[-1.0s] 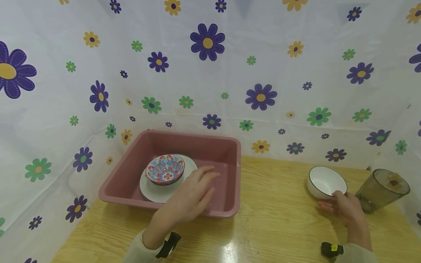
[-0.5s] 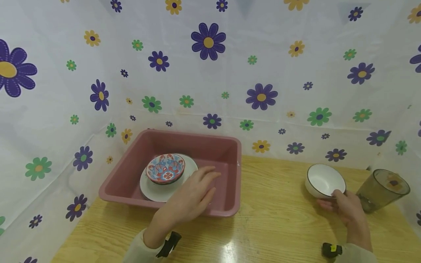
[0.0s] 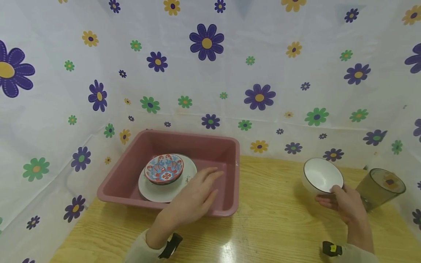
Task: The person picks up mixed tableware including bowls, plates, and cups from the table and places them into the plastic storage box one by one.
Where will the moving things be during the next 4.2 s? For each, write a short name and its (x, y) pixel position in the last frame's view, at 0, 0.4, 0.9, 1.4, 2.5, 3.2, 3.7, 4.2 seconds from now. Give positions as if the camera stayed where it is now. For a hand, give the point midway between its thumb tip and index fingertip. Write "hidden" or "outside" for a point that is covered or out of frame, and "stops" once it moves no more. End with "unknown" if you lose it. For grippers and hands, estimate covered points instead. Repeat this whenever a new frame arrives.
white bowl with dark rim: (322, 178) (318, 176) (312, 182) (303, 190) (286, 209) (283, 212) (281, 212) (276, 207)
left hand: (214, 178) (218, 181) (228, 191) (234, 195) (248, 201) (250, 202) (249, 203) (245, 198)
right hand: (319, 182) (317, 179) (312, 180) (304, 182) (285, 193) (281, 197) (281, 197) (278, 193)

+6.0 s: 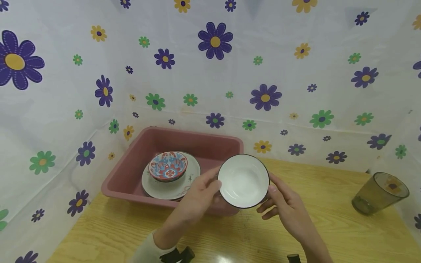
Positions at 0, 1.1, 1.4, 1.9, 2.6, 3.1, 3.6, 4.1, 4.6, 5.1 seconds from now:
white bowl with dark rim: (243, 181) (218, 164) (202, 156) (187, 152) (179, 155) (172, 154) (168, 157) (167, 159) stops
left hand: (217, 169) (194, 156) (180, 151) (167, 148) (158, 148) (150, 148) (146, 149) (147, 152) stops
right hand: (257, 175) (234, 197) (231, 198) (226, 197) stops

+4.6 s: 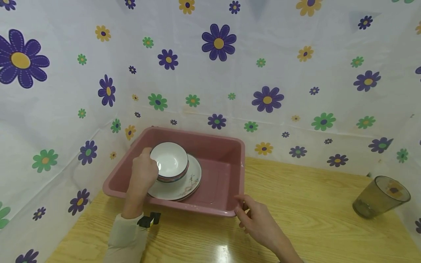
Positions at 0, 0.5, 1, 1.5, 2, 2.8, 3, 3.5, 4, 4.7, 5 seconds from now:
left hand: (148, 153) (149, 155) (149, 158) (151, 155) (152, 153) (153, 153) (153, 153) (154, 152) (160, 150) (188, 159) (201, 167)
right hand: (226, 199) (226, 199) (226, 198) (226, 198) (225, 197) (225, 197) (225, 198) (228, 196) (238, 191) (266, 179) (277, 176)

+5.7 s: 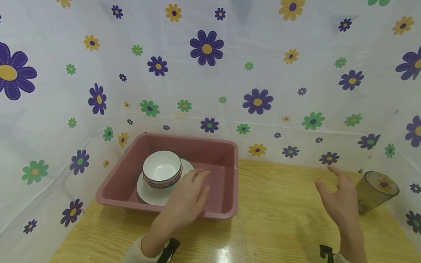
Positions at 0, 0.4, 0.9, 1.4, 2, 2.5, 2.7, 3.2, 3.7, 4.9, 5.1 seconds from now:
smoky translucent cup: (374, 191) (374, 191) (374, 191) (374, 191) (372, 192) (371, 191) (370, 191) (368, 193) (363, 188) (333, 176) (323, 176)
left hand: (203, 176) (206, 179) (209, 181) (212, 186) (214, 190) unknown
right hand: (310, 170) (332, 171) (362, 179) (371, 182) (372, 183) (370, 182) (367, 183) (361, 185) (355, 179) (328, 169) (316, 170)

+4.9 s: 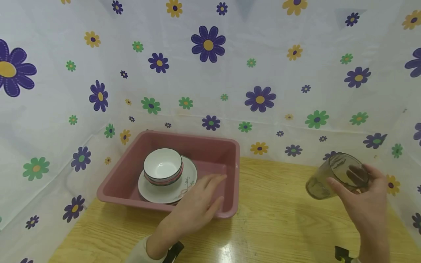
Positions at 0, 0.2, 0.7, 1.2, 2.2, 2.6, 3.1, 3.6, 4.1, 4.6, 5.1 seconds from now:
smoky translucent cup: (337, 176) (326, 176) (306, 185) (281, 203) (257, 216) (256, 216) (253, 217) (251, 217) (242, 208) (221, 189) (208, 176)
left hand: (217, 183) (220, 183) (228, 190) (237, 202) (239, 211) (239, 211) (238, 212) (237, 211) (230, 204) (213, 187) (202, 175)
right hand: (331, 168) (319, 169) (301, 180) (278, 195) (252, 208) (250, 208) (245, 211) (242, 211) (246, 204) (245, 193) (242, 187)

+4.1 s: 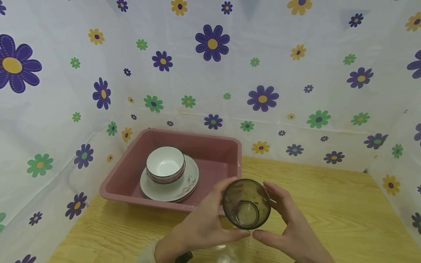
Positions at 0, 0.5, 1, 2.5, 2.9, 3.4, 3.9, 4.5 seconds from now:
smoky translucent cup: (246, 205) (225, 187) (213, 173) (217, 170) (216, 172) (219, 176) (218, 175) hidden
left hand: (234, 202) (217, 185) (206, 173) (207, 168) (207, 169) stops
right hand: (249, 202) (248, 191) (245, 185) (234, 191) (233, 191) (231, 194) (229, 196) unknown

